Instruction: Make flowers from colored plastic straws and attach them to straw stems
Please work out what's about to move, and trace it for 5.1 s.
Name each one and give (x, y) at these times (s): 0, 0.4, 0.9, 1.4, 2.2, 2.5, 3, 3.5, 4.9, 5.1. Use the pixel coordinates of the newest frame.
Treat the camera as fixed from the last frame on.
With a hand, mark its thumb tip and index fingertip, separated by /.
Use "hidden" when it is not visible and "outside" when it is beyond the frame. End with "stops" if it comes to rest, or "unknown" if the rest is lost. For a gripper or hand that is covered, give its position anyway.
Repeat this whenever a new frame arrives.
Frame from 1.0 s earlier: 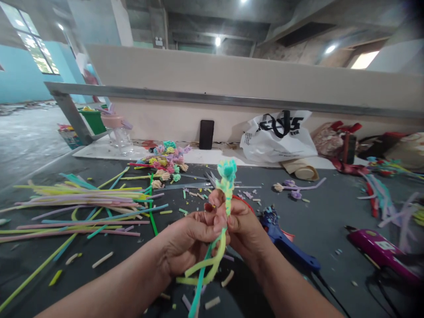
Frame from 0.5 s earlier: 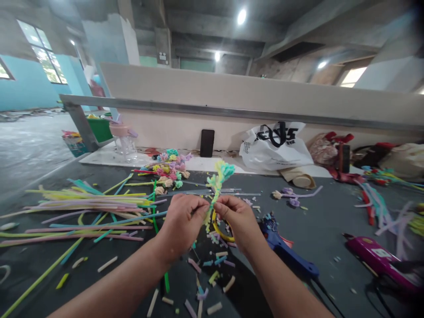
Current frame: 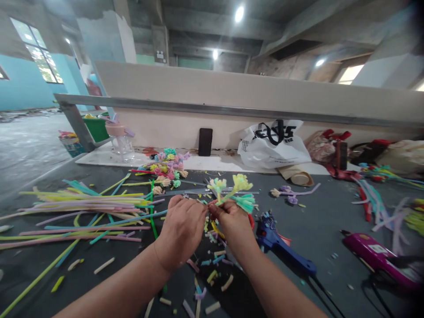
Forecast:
yellow and teal flower sprig: (219, 201) (221, 203) (216, 201) (217, 202) (224, 198) (216, 203) (217, 203) stops
left hand: (205, 212)/(207, 216) (216, 211)/(214, 218) (212, 209)/(211, 214) (202, 213)/(206, 214) (200, 207)/(206, 203) (208, 210)/(209, 212) (210, 212)/(211, 214) (213, 215)/(210, 220) (211, 210)/(208, 213) (212, 211)/(207, 216)
right hand: (210, 204)/(213, 214) (213, 206)/(217, 212) (212, 205)/(214, 209) (212, 207)/(218, 213) (219, 200)/(223, 208) (211, 207)/(215, 211) (212, 205)/(218, 212) (210, 207)/(214, 214) stops

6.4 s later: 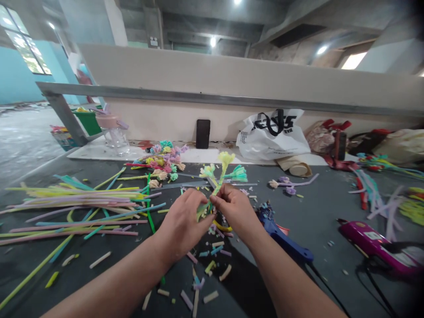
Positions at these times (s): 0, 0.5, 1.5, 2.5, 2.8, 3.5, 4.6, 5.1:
yellow and teal flower sprig: (215, 193) (213, 192) (215, 198) (226, 188) (223, 190) (217, 193) stops
left hand: (210, 212)/(207, 208) (203, 216)/(208, 215) (214, 214)/(213, 219) (209, 211)/(214, 199) (222, 202)/(222, 209) (219, 204)/(212, 210) (215, 207)/(210, 214) (211, 210)/(209, 220)
right hand: (211, 197)/(218, 202) (210, 196)/(215, 203) (209, 199)/(215, 202) (219, 191)/(223, 195) (217, 196)/(221, 199) (214, 202)/(217, 204) stops

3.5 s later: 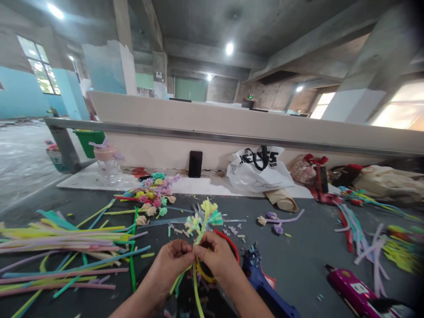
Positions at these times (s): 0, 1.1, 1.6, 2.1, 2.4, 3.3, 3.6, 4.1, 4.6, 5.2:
yellow and teal flower sprig: (199, 238) (198, 241) (198, 240) (195, 247) (195, 247) (198, 242) (200, 238) (200, 238) (194, 252) (201, 238)
left hand: (199, 254)/(193, 258) (195, 256)/(190, 263) (191, 260)/(189, 272) (194, 271)/(189, 281) (193, 268)/(190, 277) (190, 257)/(189, 259) (186, 265)/(195, 245) (188, 252)/(189, 259) (189, 268)/(189, 269) (190, 260)/(193, 249)
right hand: (195, 249)/(199, 251) (195, 246)/(202, 255) (195, 248)/(199, 255) (190, 256)/(194, 260) (189, 256)/(192, 258) (194, 251)/(197, 257) (195, 246)/(201, 253) (192, 247)/(197, 251) (187, 258)/(191, 258) (194, 244)/(200, 249)

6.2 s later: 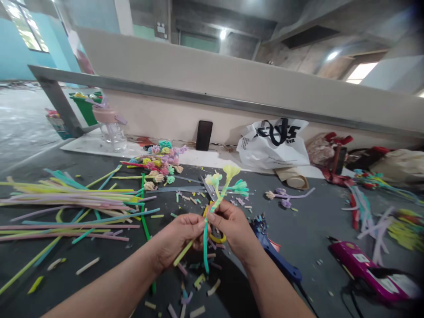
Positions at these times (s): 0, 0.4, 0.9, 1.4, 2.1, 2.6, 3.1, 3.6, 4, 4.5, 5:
left hand: (209, 222)/(204, 233) (205, 225)/(207, 222) (203, 218)/(203, 232) (208, 231)/(201, 238) (210, 222)/(204, 230) (207, 219)/(203, 225) (206, 225)/(205, 219) (199, 219)/(200, 228) (208, 225)/(201, 232) (204, 216)/(203, 219) (202, 223)/(202, 226)

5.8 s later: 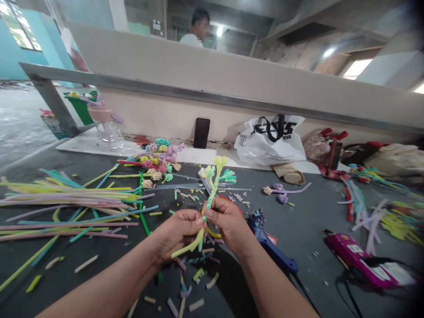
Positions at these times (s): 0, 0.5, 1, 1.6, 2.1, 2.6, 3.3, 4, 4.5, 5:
left hand: (207, 221)/(200, 229) (207, 216)/(198, 228) (201, 217)/(201, 223) (198, 215)/(200, 215) (197, 210)/(197, 210) (201, 213)/(200, 220) (205, 217)/(205, 222) (198, 215)/(200, 219) (207, 218)/(200, 230) (207, 217)/(205, 229)

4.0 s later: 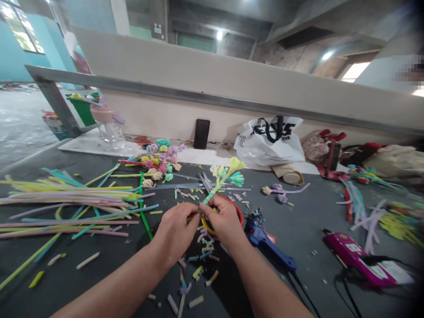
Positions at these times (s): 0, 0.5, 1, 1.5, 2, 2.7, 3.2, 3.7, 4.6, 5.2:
left hand: (198, 213)/(200, 217) (207, 216)/(199, 228) (207, 215)/(205, 227) (198, 215)/(200, 215) (201, 212)/(198, 219) (203, 215)/(203, 208) (200, 215)/(205, 216) (207, 215)/(200, 225) (208, 215)/(199, 228) (202, 212)/(202, 207)

